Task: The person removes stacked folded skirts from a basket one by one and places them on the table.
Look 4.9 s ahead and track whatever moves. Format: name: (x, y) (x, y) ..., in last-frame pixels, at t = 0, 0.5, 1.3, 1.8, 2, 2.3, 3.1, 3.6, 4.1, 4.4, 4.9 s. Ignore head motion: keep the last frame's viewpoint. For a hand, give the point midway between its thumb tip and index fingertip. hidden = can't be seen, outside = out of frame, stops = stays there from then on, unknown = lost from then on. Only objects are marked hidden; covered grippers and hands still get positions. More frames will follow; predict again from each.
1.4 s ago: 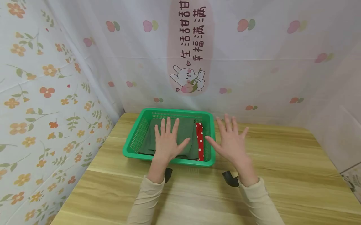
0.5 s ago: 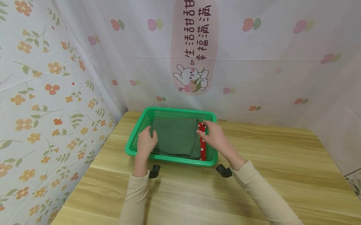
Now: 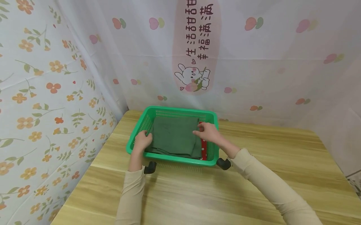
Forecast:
dark green folded skirt: (175, 136) (175, 136) (175, 136) (173, 137) (174, 136) (176, 132) (198, 129) (220, 128) (236, 129) (242, 131) (254, 134)
left hand: (150, 132) (150, 133) (155, 137) (152, 138) (154, 136) (155, 131) (170, 128) (187, 126) (202, 127) (209, 128) (221, 132)
right hand: (198, 130) (198, 134) (196, 131) (195, 132) (195, 129) (200, 123) (224, 124) (244, 126) (260, 128) (264, 130) (277, 133)

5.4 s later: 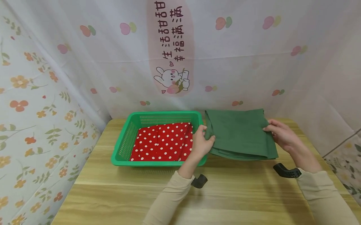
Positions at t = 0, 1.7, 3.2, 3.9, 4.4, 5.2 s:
dark green folded skirt: (239, 134) (244, 144) (239, 145) stops
left hand: (215, 133) (227, 146) (226, 150) (233, 143) (219, 138) (193, 136)

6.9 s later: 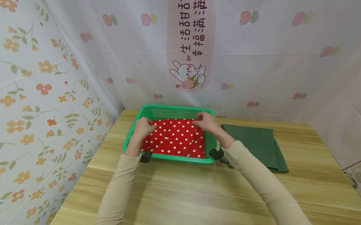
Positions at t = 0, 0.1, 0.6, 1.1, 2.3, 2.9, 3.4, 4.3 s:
red polka-dot folded skirt: (174, 137) (174, 137) (174, 137) (174, 137) (175, 137) (174, 136) (174, 136) (173, 126)
left hand: (155, 126) (154, 126) (154, 128) (154, 132) (156, 131) (156, 131) (155, 134) (152, 120)
right hand: (197, 120) (197, 120) (195, 122) (194, 126) (194, 126) (192, 124) (191, 131) (197, 116)

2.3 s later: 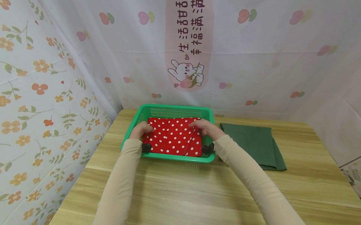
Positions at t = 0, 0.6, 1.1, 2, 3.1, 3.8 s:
red polka-dot folded skirt: (173, 136) (173, 135) (173, 135) (172, 125) (166, 143) (162, 159)
left hand: (155, 130) (155, 130) (154, 133) (150, 119) (139, 136) (133, 150)
right hand: (192, 125) (191, 124) (190, 130) (195, 115) (195, 131) (191, 147)

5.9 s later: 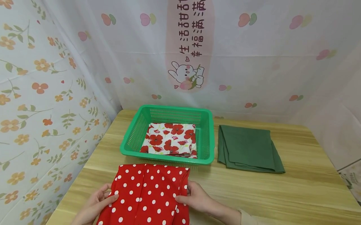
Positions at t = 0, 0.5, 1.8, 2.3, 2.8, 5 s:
red polka-dot folded skirt: (147, 198) (152, 198) (154, 199) stops
left hand: (121, 192) (127, 192) (128, 196) (125, 194) (133, 158) (155, 124)
right hand: (175, 191) (179, 191) (184, 197) (188, 197) (188, 179) (188, 127)

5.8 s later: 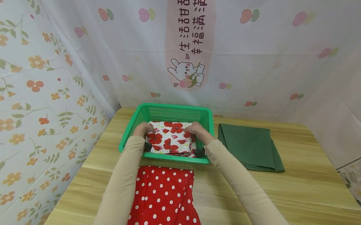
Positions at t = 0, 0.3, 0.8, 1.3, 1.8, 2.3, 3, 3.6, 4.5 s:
white folded skirt with red flowers: (170, 138) (171, 138) (172, 136) (173, 129) (175, 126) (180, 130) (200, 140) (225, 155) (255, 187)
left hand: (154, 131) (156, 134) (157, 131) (160, 120) (159, 117) (162, 121) (177, 131) (199, 142) (227, 173)
right hand: (189, 129) (190, 128) (188, 131) (192, 120) (197, 115) (205, 117) (229, 126) (259, 144) (293, 179)

